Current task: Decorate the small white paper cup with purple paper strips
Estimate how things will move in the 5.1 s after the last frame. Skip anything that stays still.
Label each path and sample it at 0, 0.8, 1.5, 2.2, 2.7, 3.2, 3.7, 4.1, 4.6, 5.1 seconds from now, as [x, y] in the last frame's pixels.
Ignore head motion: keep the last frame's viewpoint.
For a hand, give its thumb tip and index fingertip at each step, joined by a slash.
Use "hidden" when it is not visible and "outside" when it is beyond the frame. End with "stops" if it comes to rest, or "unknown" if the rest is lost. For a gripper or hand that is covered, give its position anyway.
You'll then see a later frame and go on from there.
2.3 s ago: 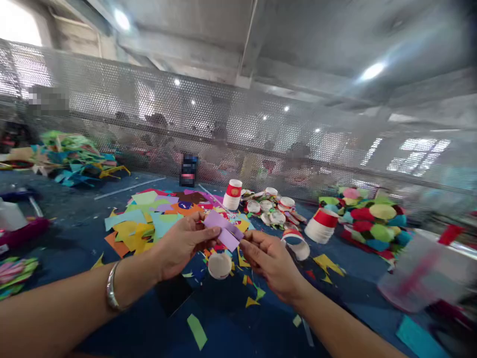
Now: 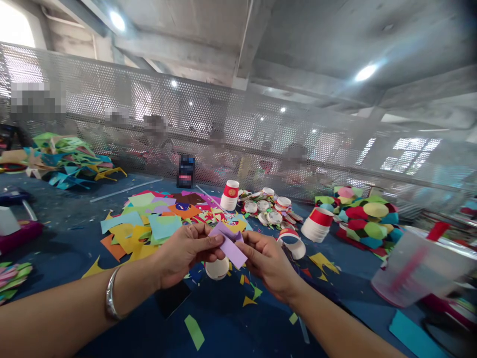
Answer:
narrow purple paper strip: [231, 236] [230, 238] [213, 217] [235, 248] [244, 265] [239, 252] [220, 240] [226, 253] [229, 258] [229, 261]
wide purple paper piece: [230, 250] [230, 254] [203, 229] [220, 262] [201, 251] [191, 248] [181, 246] [173, 244] stops
small metal scissors: [241, 240] [241, 240] [230, 241] [235, 236] [237, 237] [242, 231] [236, 232] hidden hidden hidden
left hand: [228, 237]/[219, 240] [227, 242]/[224, 245] [208, 215]/[201, 221] [228, 232]/[218, 244] [221, 231]/[211, 237] [226, 238]/[224, 228] [228, 231]/[222, 236] [234, 237]/[222, 245] [238, 244]/[225, 252] [238, 246]/[225, 250]
right hand: [236, 241]/[233, 248] [234, 246]/[235, 254] [233, 243]/[236, 247] [233, 246]/[234, 243] [237, 249]/[241, 250] [237, 240]/[240, 243] [235, 235]/[238, 249] [236, 234]/[241, 253] stops

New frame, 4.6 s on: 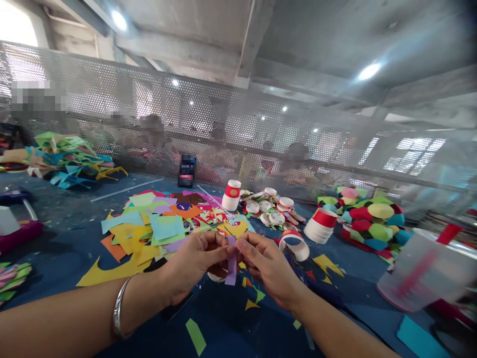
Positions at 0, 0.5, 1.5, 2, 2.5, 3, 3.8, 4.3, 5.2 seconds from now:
narrow purple paper strip: [232, 261] [232, 263] [221, 248] [217, 236] [223, 247] [227, 252] [210, 235] [221, 246] [221, 231]
left hand: [240, 246]/[228, 254] [241, 248]/[227, 252] [227, 250]/[214, 252] [220, 236]/[209, 242] [229, 250]/[237, 251] [234, 253]/[230, 256] [223, 237]/[220, 239] [226, 248]/[224, 250] [230, 236]/[227, 237]
right hand: [237, 239]/[239, 255] [237, 239]/[242, 257] [238, 242]/[245, 260] [239, 240]/[246, 258] [236, 240]/[245, 250] [236, 245]/[242, 247] [241, 237]/[237, 245] [232, 249]/[238, 254] [234, 243]/[235, 249]

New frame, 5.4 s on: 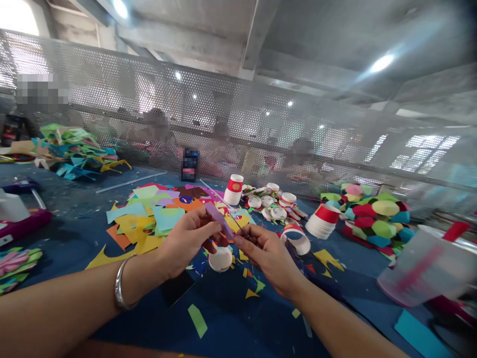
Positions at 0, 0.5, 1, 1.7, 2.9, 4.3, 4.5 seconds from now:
small metal scissors: [243, 232] [235, 233] [232, 235] [233, 236] [234, 237] [238, 240] [241, 239]
left hand: [227, 222]/[225, 225] [225, 217]/[217, 216] [223, 218]/[218, 216] [225, 220]/[218, 218] [225, 220]/[222, 225] [232, 231]/[234, 236] [232, 230]/[233, 235]
right hand: [233, 236]/[235, 243] [237, 231]/[242, 247] [233, 235]/[236, 248] [235, 236]/[238, 252] [236, 236]/[240, 255] stops

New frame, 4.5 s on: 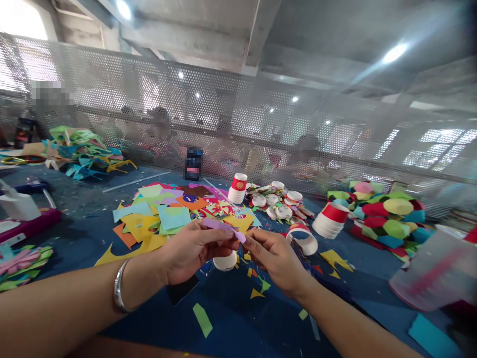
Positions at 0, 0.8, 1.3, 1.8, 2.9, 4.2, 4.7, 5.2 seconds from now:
narrow purple paper strip: [224, 230] [221, 233] [231, 253] [237, 246] [229, 241] [218, 234] [220, 239] [222, 243]
small metal scissors: [245, 240] [244, 234] [245, 231] [254, 233] [238, 240] [235, 251] stops
left hand: [236, 231]/[237, 235] [236, 234]/[231, 240] [241, 257]/[239, 262] [242, 247]/[230, 263] [232, 241]/[225, 253] [219, 225]/[208, 233] [223, 232]/[210, 242] [226, 238]/[213, 246]
right hand: [241, 236]/[247, 253] [245, 233]/[248, 250] [245, 234]/[247, 249] [242, 236]/[249, 244] [240, 242]/[250, 262] [235, 252]/[251, 265] [234, 252]/[251, 265] [231, 256]/[248, 269]

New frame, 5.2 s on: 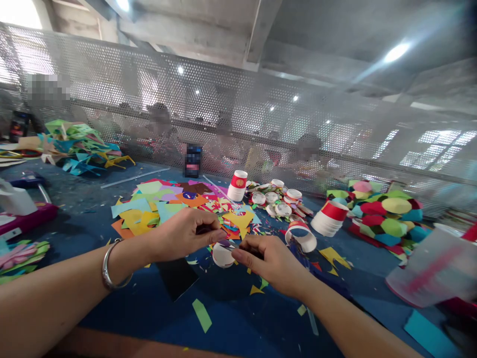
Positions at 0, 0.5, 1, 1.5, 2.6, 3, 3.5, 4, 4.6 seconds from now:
narrow purple paper strip: [222, 240] [222, 242] [221, 242] [221, 241] [227, 228] [216, 229] [222, 229] [231, 227] [230, 236]
small metal scissors: [234, 249] [234, 249] [233, 250] [234, 249] [247, 245] [243, 240] [241, 239] [247, 235] [244, 241]
left hand: [226, 234]/[213, 242] [225, 235]/[213, 241] [226, 233]/[212, 240] [226, 234]/[212, 241] [229, 226]/[219, 233] [232, 234]/[225, 239] [238, 239]/[230, 240] [242, 254]/[237, 246] [232, 232]/[224, 229]
right hand: [231, 253]/[247, 265] [232, 253]/[249, 267] [231, 253]/[244, 268] [233, 254]/[248, 269] [250, 248]/[258, 249] [243, 234]/[246, 242] [240, 238]/[241, 251] [243, 235]/[244, 246] [235, 244]/[243, 256]

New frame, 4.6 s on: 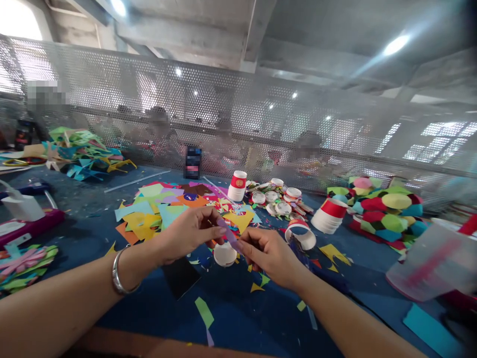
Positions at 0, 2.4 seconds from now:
narrow purple paper strip: [230, 236] [239, 287]
left hand: [232, 233]/[224, 230] [238, 319]/[249, 310]
right hand: [235, 243]/[243, 255] [222, 212]/[220, 212]

